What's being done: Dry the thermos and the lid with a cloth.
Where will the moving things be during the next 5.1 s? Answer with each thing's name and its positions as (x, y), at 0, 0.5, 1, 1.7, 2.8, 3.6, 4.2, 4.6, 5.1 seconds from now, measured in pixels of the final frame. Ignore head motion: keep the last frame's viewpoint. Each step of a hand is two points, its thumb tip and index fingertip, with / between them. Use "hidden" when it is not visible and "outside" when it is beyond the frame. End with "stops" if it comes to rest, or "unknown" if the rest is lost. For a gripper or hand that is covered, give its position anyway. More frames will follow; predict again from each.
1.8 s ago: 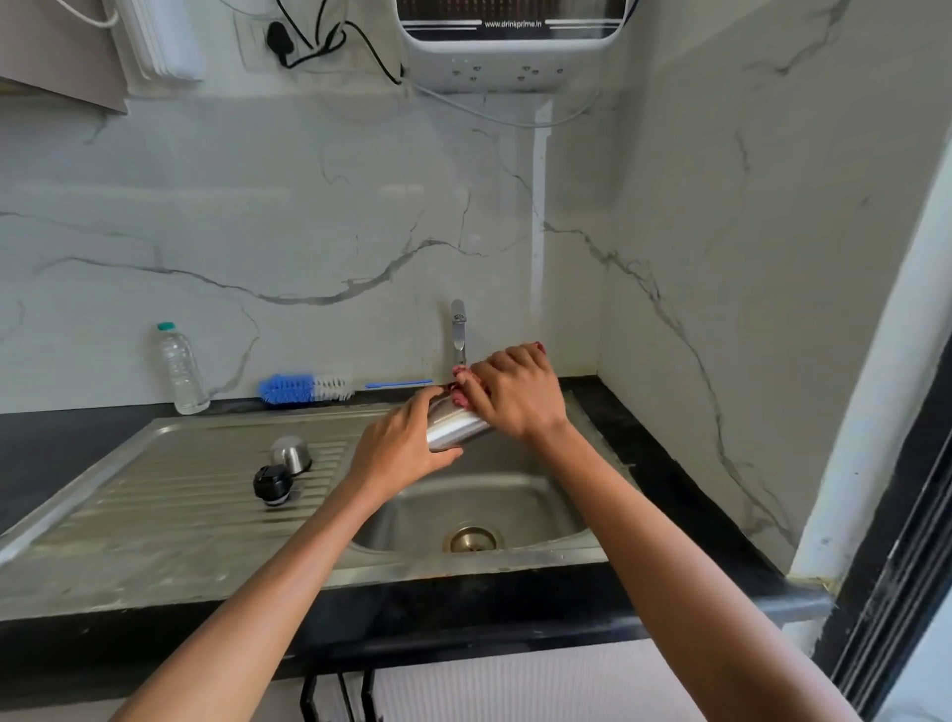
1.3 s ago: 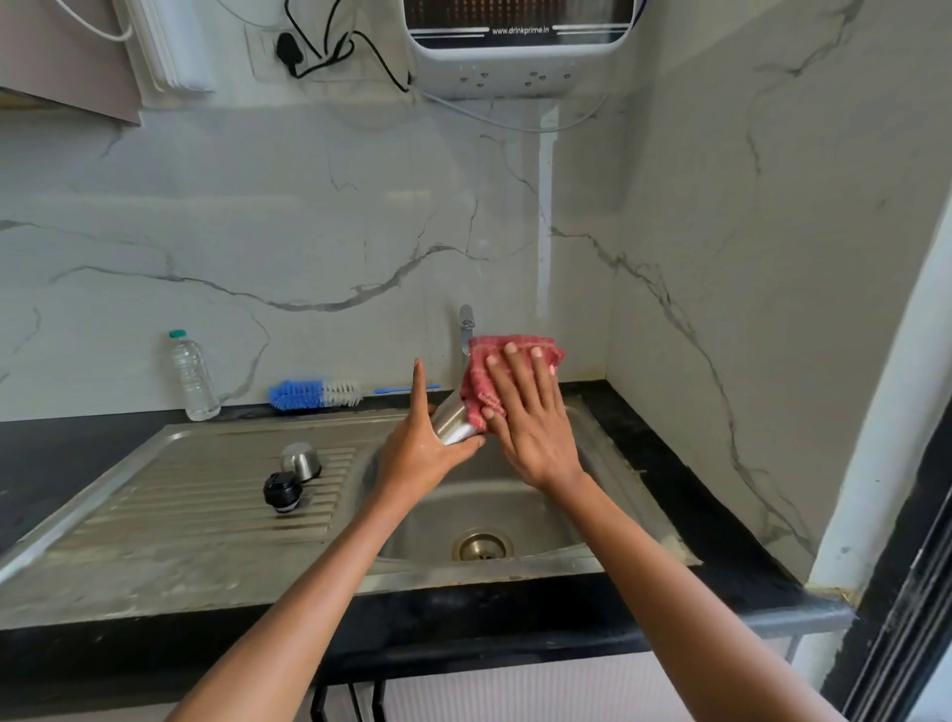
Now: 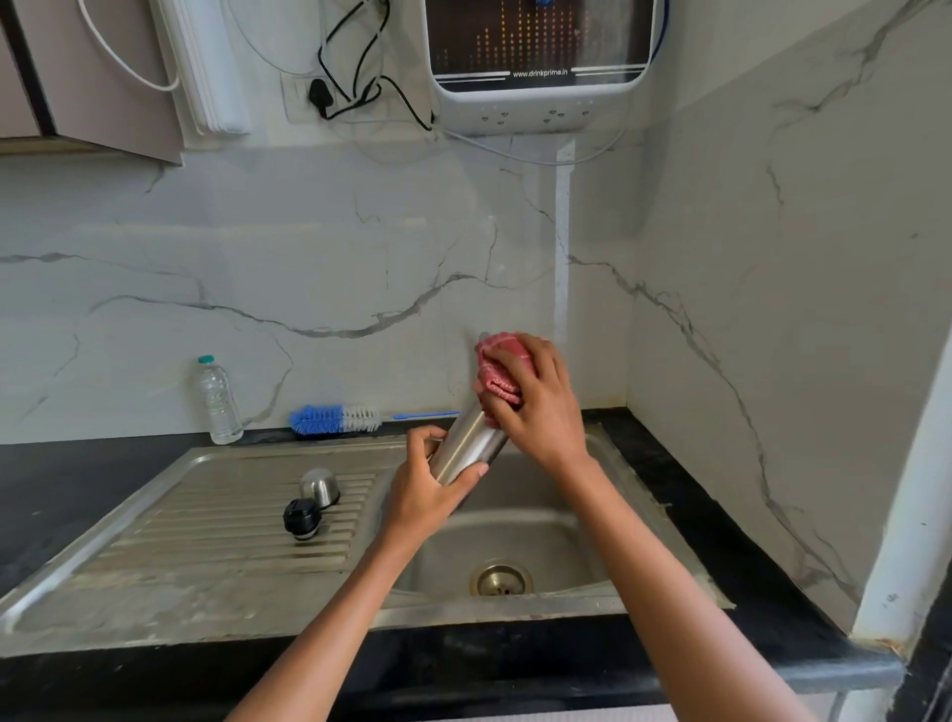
steel thermos body: (476, 429) (450, 449) (444, 447) (404, 397) (390, 438) (386, 449) (385, 455) (398, 433) (405, 435)
red checked cloth: (503, 366) (486, 383) (486, 379) (452, 451) (442, 465) (435, 482) (457, 512) (456, 480) (464, 486)
left hand: (483, 466)/(445, 438) (450, 490)/(410, 458) (446, 485)/(406, 457) (396, 425)/(419, 427) (365, 396)/(360, 414) (365, 405)/(351, 429) (351, 403)/(373, 414) (417, 406)/(396, 428) (422, 405)/(412, 419)
right hand: (483, 387)/(492, 348) (473, 395)/(465, 388) (473, 362)/(472, 396) (410, 476)/(423, 472) (437, 502)/(440, 444) (415, 533)/(446, 452) (432, 508)/(426, 514) (420, 512)/(450, 500) (427, 509)/(450, 514)

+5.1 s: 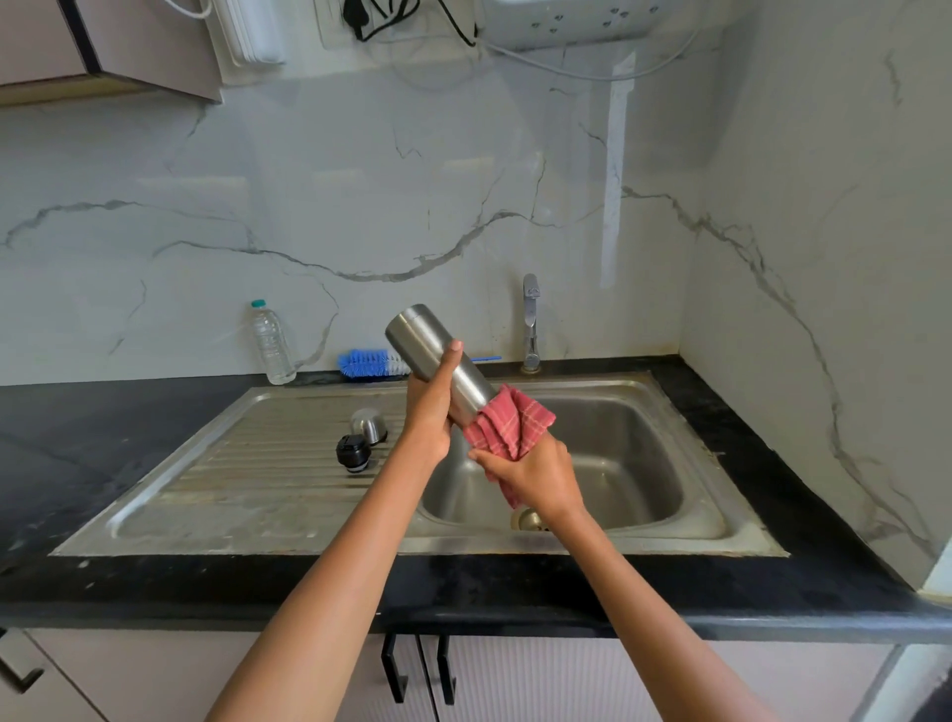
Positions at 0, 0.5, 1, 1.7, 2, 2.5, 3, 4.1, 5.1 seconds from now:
steel thermos body: (449, 375) (446, 382) (471, 392) (483, 400) (462, 391) (481, 391) (483, 414) (449, 372) (355, 379)
red checked cloth: (509, 426) (519, 430) (479, 403) (511, 358) (490, 438) (501, 401) (503, 375) (535, 406) (405, 389)
left hand: (467, 345)/(457, 360) (414, 349)/(460, 369) (462, 350)/(485, 361) (462, 363)/(493, 368) (456, 359)/(461, 372) (468, 370)/(480, 369) (474, 373)/(491, 382) (405, 364)/(389, 361) (376, 442)/(348, 405)
right hand: (472, 447)/(495, 453) (502, 411)/(490, 415) (457, 406)/(509, 347) (477, 346)/(476, 361) (457, 419)/(454, 431) (469, 390)/(476, 394) (486, 350)/(474, 364) (523, 381)/(522, 383) (396, 373)/(385, 384)

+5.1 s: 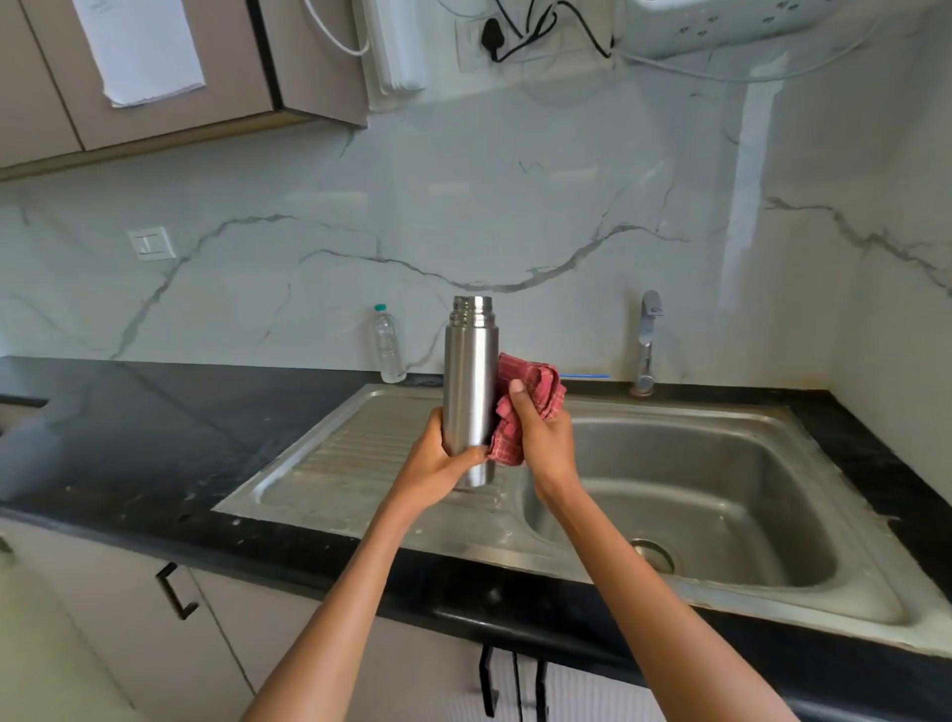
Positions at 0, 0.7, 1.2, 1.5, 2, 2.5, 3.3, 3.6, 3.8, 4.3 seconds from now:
steel thermos body: (470, 387) (360, 418) (362, 422) stops
red checked cloth: (522, 402) (447, 483) (452, 485) (483, 474) (541, 476) (567, 460) (586, 451) (588, 436) stops
black thermos stopper: (456, 456) (456, 456) (456, 456) (456, 456) (460, 450) (489, 423) (542, 426) (566, 427) stops
left hand: (486, 451)/(462, 411) (389, 465)/(353, 436) (392, 470)/(350, 438) (371, 440)/(332, 434) (481, 460)/(454, 460) (512, 435)/(490, 415) (579, 447)/(588, 433) (574, 432)/(578, 420) (579, 431)/(581, 416) (579, 438)/(576, 413)
right hand: (514, 385)/(502, 396) (464, 444)/(445, 463) (468, 447)/(452, 463) (484, 439)/(485, 451) (551, 456)/(550, 466) (579, 444)/(582, 451) (587, 457)/(580, 410) (592, 450)/(595, 402) (593, 463)/(592, 408) (594, 422)/(583, 402)

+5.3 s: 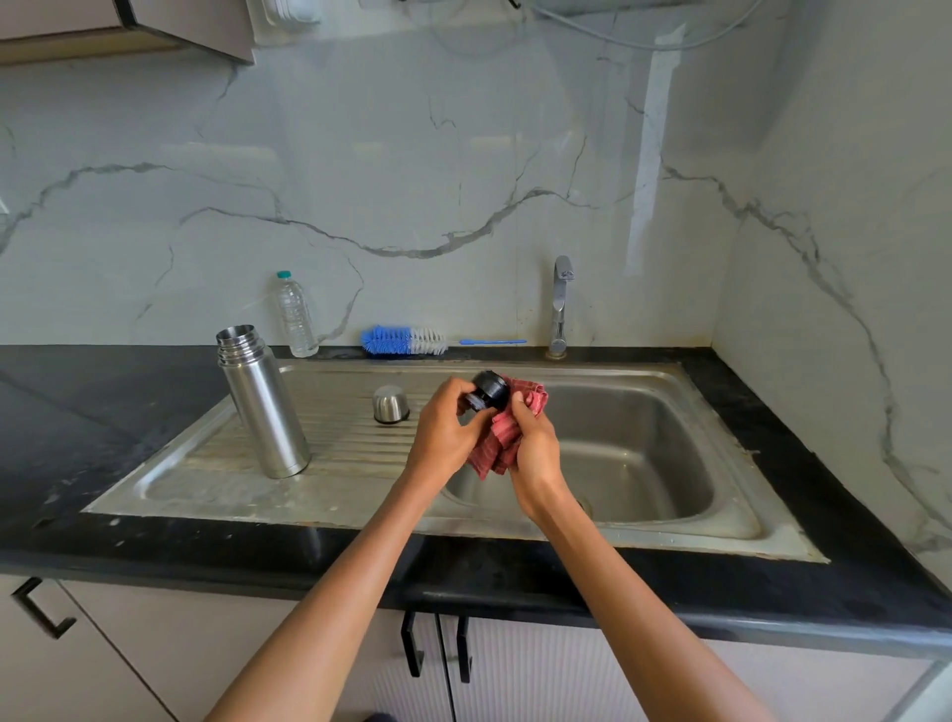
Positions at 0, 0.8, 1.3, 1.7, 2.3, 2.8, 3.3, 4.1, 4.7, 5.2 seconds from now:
red checked cloth: (506, 426) (500, 430) (505, 421) (482, 415) (500, 421) (485, 431) (484, 429) (473, 435) stops
black thermos stopper: (488, 392) (477, 384) (483, 403) (463, 405) (469, 398) (446, 394) (455, 396) (374, 411) (383, 441) (384, 446)
left hand: (491, 414)/(477, 398) (485, 404)/(459, 377) (490, 400)/(476, 388) (469, 405)/(475, 399) (462, 389)/(465, 390) (453, 406)/(435, 385) (460, 411)/(439, 386) (396, 425)/(365, 393) (406, 446)/(364, 414) (400, 412)/(365, 395)
right hand: (513, 399)/(494, 395) (508, 401)/(492, 398) (506, 407)/(495, 391) (485, 439)/(486, 389) (517, 388)/(500, 390) (506, 406)/(485, 408) (497, 407)/(473, 408) (488, 407)/(475, 412) (485, 413)/(472, 417) (495, 405)/(481, 409)

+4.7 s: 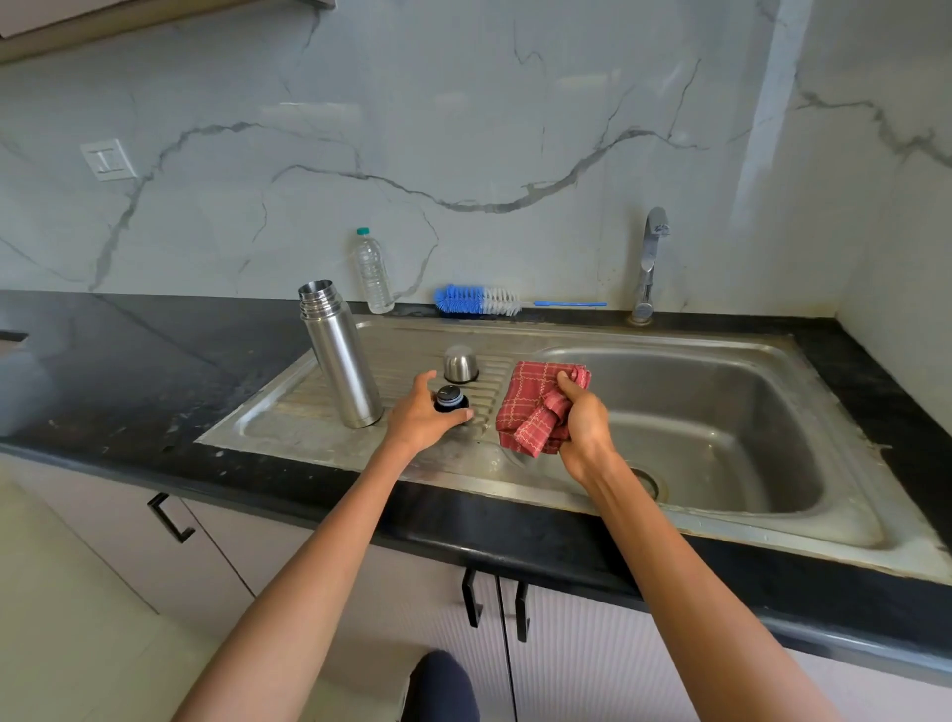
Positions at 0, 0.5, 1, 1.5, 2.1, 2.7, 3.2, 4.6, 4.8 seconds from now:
red checked cloth: (538, 406) (544, 402) (547, 406) (583, 385) (580, 366) (608, 380) (598, 388) (605, 363) (591, 378)
steel cup lid: (461, 365) (461, 365) (458, 356) (499, 311) (537, 341) (582, 376) (591, 340) (586, 362) (565, 337)
left hand: (474, 407)/(434, 373) (469, 373)/(436, 353) (477, 370)/(454, 361) (516, 304)/(508, 321) (580, 328)/(586, 355) (576, 344)/(567, 343) (575, 340)/(567, 319) (579, 364)/(575, 339) (555, 344)/(558, 333)
right hand: (557, 379)/(543, 383) (568, 372)/(553, 376) (569, 373)/(554, 379) (603, 369)/(596, 367) (586, 379)/(587, 338) (609, 344)/(592, 354) (628, 359)/(595, 357) (605, 333)/(583, 331) (591, 355)/(570, 356)

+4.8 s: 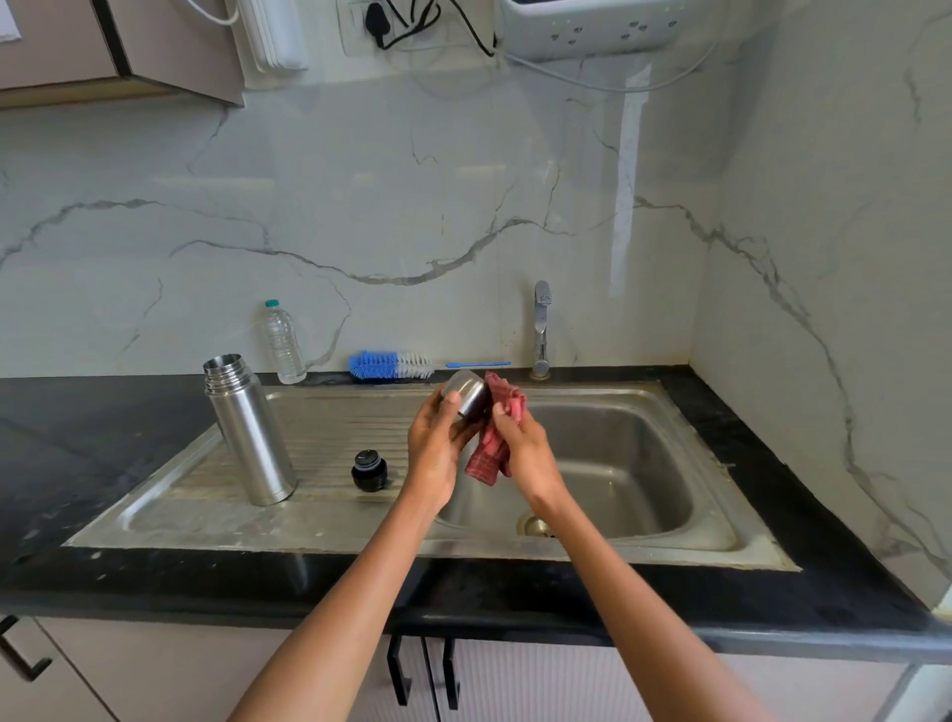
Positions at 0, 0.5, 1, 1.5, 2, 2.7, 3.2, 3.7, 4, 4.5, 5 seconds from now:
red checked cloth: (495, 429) (493, 418) (489, 430) (501, 431) (490, 436) (487, 421) (500, 439) (476, 438) (453, 448) (454, 448) (466, 448)
steel cup lid: (466, 395) (466, 405) (471, 399) (474, 402) (464, 399) (454, 414) (410, 402) (378, 388) (363, 391) (377, 427) (382, 436)
left hand: (463, 401)/(465, 391) (457, 407)/(464, 399) (456, 402)/(465, 403) (461, 407)/(459, 391) (471, 404)/(463, 392) (434, 400)/(451, 408) (391, 394)/(405, 404) (375, 372)/(377, 390) (366, 373)/(364, 387) (391, 430)/(381, 427) (409, 422)/(377, 403)
right hand: (493, 409)/(477, 411) (498, 386)/(475, 396) (500, 395)/(476, 405) (505, 402)/(485, 412) (498, 406)/(478, 408) (491, 396)/(469, 403) (521, 400)/(503, 408) (495, 403)/(476, 415) (471, 412)/(452, 422) (472, 411)/(453, 429) (485, 416)/(468, 423)

